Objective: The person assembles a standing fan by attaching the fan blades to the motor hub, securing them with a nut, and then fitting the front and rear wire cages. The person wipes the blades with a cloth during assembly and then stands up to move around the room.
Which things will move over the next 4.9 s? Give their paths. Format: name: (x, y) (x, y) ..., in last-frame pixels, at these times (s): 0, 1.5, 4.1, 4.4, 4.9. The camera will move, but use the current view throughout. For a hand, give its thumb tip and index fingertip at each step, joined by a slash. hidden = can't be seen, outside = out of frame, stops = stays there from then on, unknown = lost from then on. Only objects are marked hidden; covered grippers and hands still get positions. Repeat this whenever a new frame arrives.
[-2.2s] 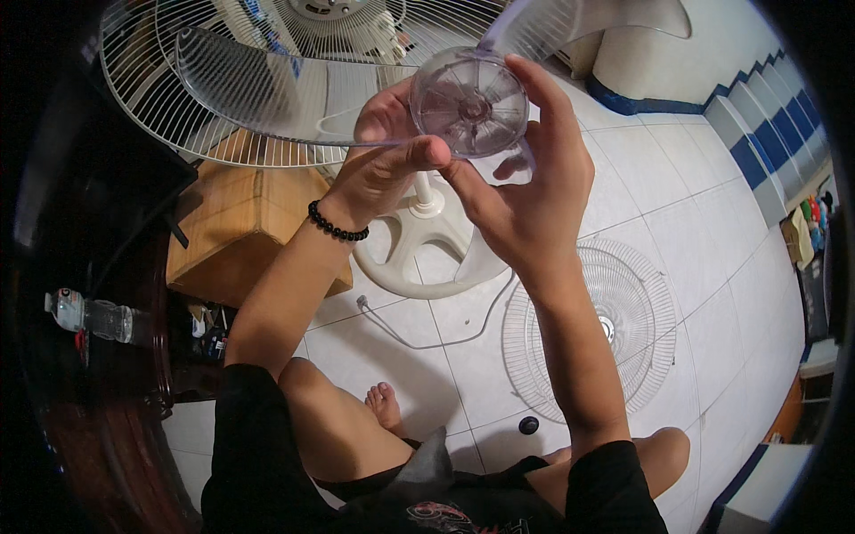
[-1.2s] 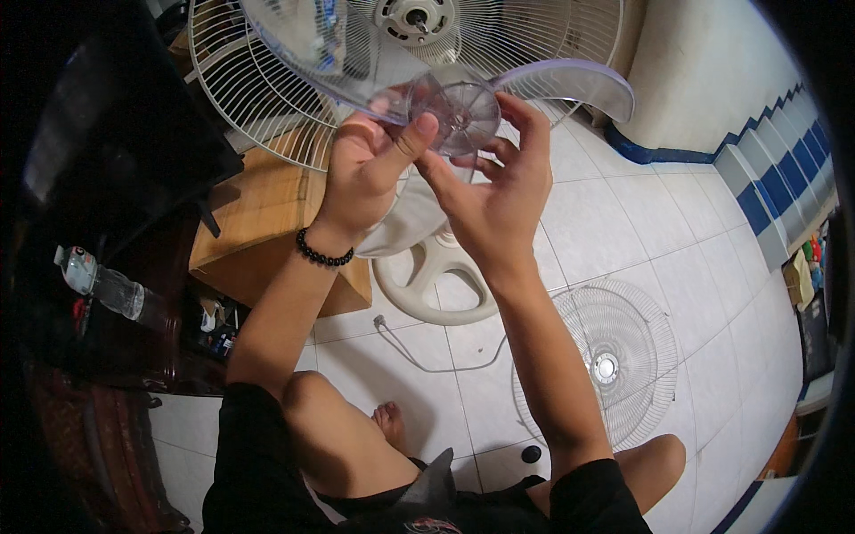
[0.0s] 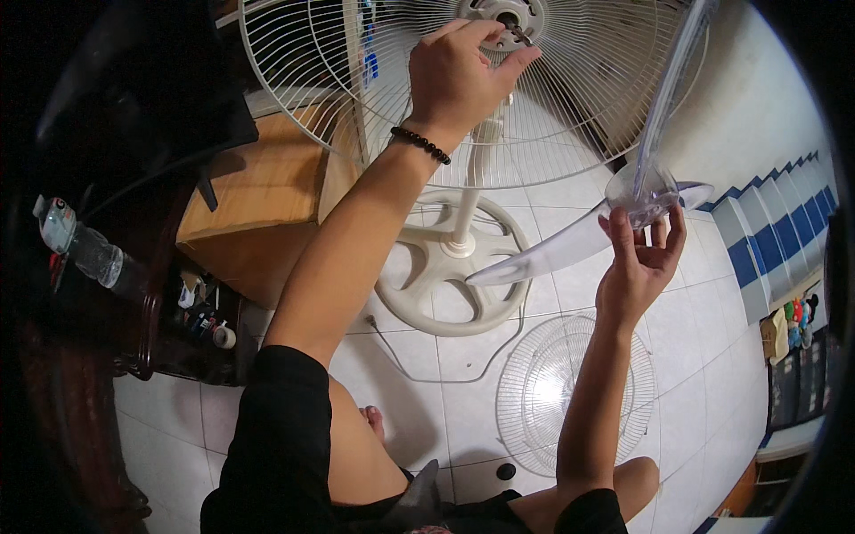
clear plastic fan blade: (643, 195) (535, 39) hidden (516, 32) (508, 39)
black blade nut: (506, 471) (506, 471) hidden (473, 450) (462, 416)
left hand: (537, 57)/(507, 33) (506, 46)/(514, 32) (507, 62)/(494, 40) (505, 35)/(492, 28) (396, 533)/(410, 516)
right hand: (613, 212)/(663, 193) (508, 51)/(582, 29) (485, 487)/(488, 482) (481, 457)/(479, 448) (476, 438)/(451, 416)

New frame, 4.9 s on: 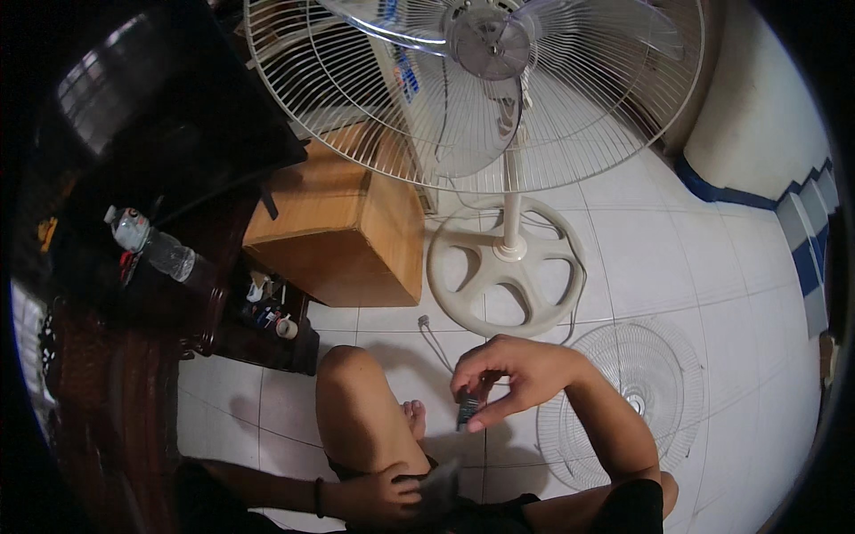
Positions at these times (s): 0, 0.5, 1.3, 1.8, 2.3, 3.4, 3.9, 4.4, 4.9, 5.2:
clear plastic fan blade: (489, 43) (489, 43) (489, 43) (489, 43) (491, 39) (498, 43) (489, 44) (436, 54) (481, 42) (464, 47)
black blade nut: (466, 407) (409, 369) (413, 368) (530, 187) (482, 53) (489, 52) (486, 53) stops
gray cloth: (438, 490) (391, 409) (396, 385) (385, 476) (372, 451) stops
left hand: (403, 515)/(420, 501) (406, 397)/(400, 359) (394, 386)/(386, 339) (361, 531)/(396, 518) (450, 63)/(449, 55) (495, 133)/(480, 166) (443, 94)/(475, 108) (384, 40)/(417, 57) (438, 87)/(465, 97) (401, 33)/(412, 20)
right hand: (476, 430)/(457, 406) (437, 412)/(430, 363) (420, 408)/(419, 363) (514, 226)/(533, 185) (497, 73)/(482, 35) (489, 68)/(508, 36) (492, 70)/(500, 38) (486, 66)/(489, 33) (481, 65)/(496, 37) (490, 65)/(497, 36)

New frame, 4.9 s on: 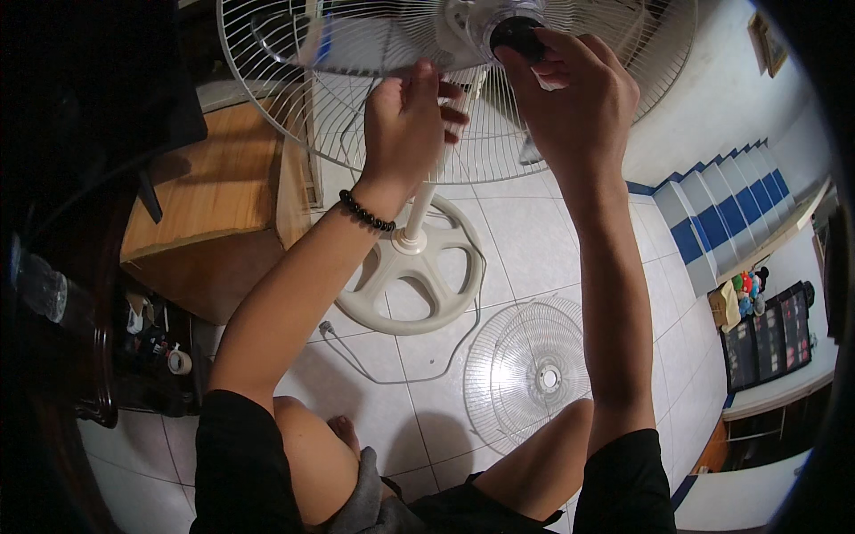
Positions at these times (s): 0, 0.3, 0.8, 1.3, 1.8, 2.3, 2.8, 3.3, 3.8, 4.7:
clear plastic fan blade: (497, 29) (498, 30) (506, 33) (519, 32) (518, 24) (506, 35) (494, 35) (495, 33) (493, 38) (495, 31)
left hand: (435, 60)/(452, 79) outside (487, 87)/(456, 61) (527, 25)/(478, 1) outside (493, 185)/(422, 179) (427, 34)/outside (445, 37)/(422, 17) (474, 217)/(432, 184) (435, 71)/(472, 96)
right hand: (506, 53)/(532, 32) (515, 56)/(537, 33) (520, 61)/(538, 31) (523, 62)/(537, 30) (526, 61)/(534, 27) (521, 62)/(533, 27) (518, 61)/(525, 26) (516, 61)/(523, 26) (532, 68)/(530, 36) (515, 60)/(521, 28)

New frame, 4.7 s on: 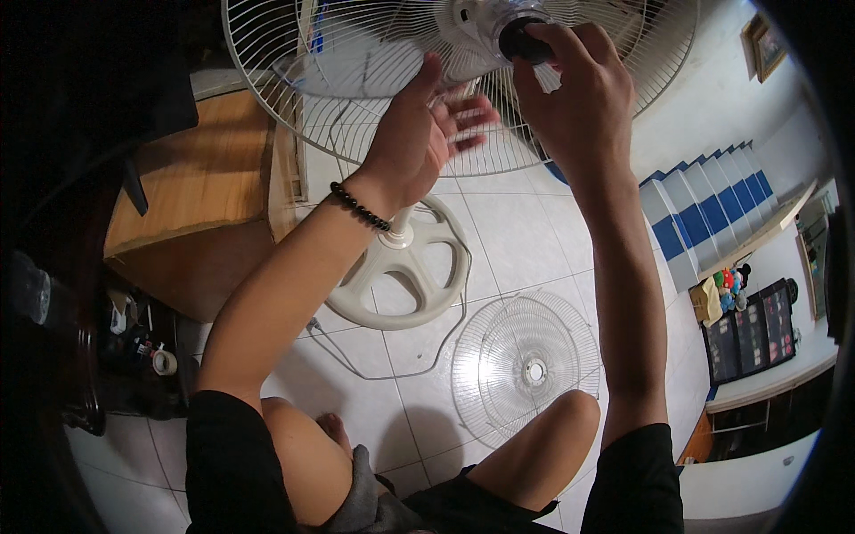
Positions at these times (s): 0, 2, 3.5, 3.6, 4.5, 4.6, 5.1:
clear plastic fan blade: (502, 29) hidden (527, 27) (533, 31) (546, 28) (535, 33) (515, 50)
gray cloth: (363, 499) (395, 499) (458, 86) (463, 94) (479, 83) (479, 98) (359, 452)
left hand: (440, 64)/(473, 92) (510, 12)/(516, 40) (519, 28)/(539, 33) (523, 36)/(539, 37) (501, 32)/(531, 28) (491, 19)/(519, 25) (442, 252)/(442, 230)
right hand: (520, 59)/(529, 28) (461, 510)/(444, 493) (517, 69)/(519, 102) (521, 77)/(518, 99) (487, 74)/(504, 98) (498, 67)/(507, 95) (386, 456)/(383, 442)

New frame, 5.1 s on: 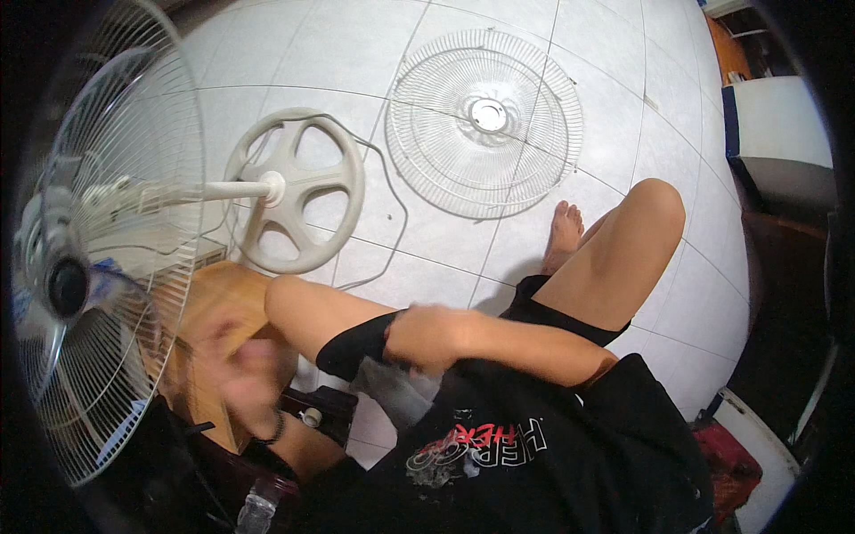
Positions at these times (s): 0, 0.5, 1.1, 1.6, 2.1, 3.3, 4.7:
gray cloth: (398, 387) (492, 361) (458, 364) (357, 295) (504, 134) (599, 346) (599, 346)
white wire fan grille with center cap: (486, 120) (489, 118) (539, 39) (521, 71) (544, 120) (527, 157) (626, 165)
left hand: (242, 348)/(229, 311) (506, 381)/(518, 354) (449, 364)/(449, 330) (388, 307)/(339, 270) (551, 52)/outside (575, 149)/(536, 127) (592, 142)/(476, 182)
right hand: (418, 365)/(411, 354) (493, 208)/(488, 199) (696, 39)/(681, 30) (707, 72)/(696, 58) (705, 91)/(688, 78) (695, 69)/(673, 56) (680, 62)/(683, 56)

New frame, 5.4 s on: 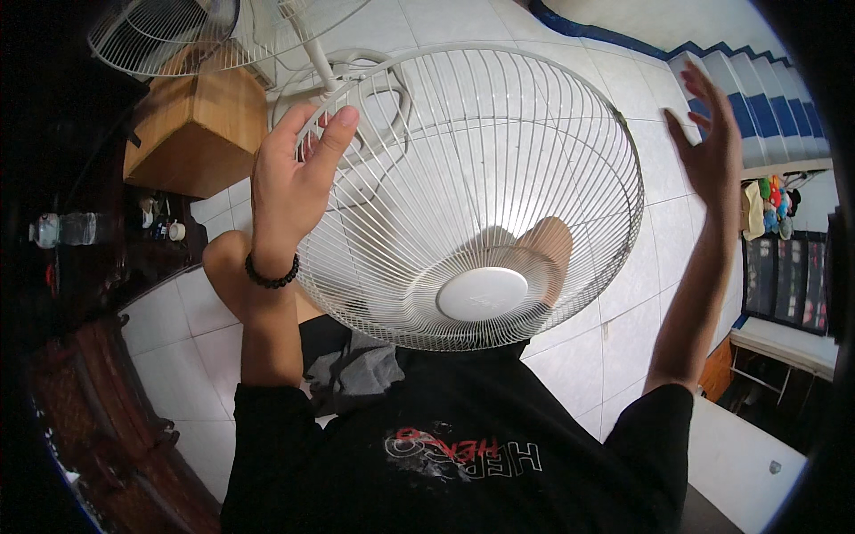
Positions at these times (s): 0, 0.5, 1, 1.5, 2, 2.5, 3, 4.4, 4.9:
left hand: (354, 113)/(338, 122) (351, 119)/(341, 125) (337, 117)/(332, 127) (336, 108)/(336, 126) (335, 113)/(334, 128) (335, 111)/(330, 130) (336, 116)/(331, 131) (340, 113)/(326, 135) (345, 93)/(343, 115)
right hand: (669, 111)/(682, 63) (491, 145)/(532, 77) (519, 196)/(551, 90) (617, 80)/(600, 76) (547, 134)/(566, 98) (532, 146)/(559, 66) (528, 52)/(534, 61) (488, 162)/(487, 95) (561, 50)/(562, 50)

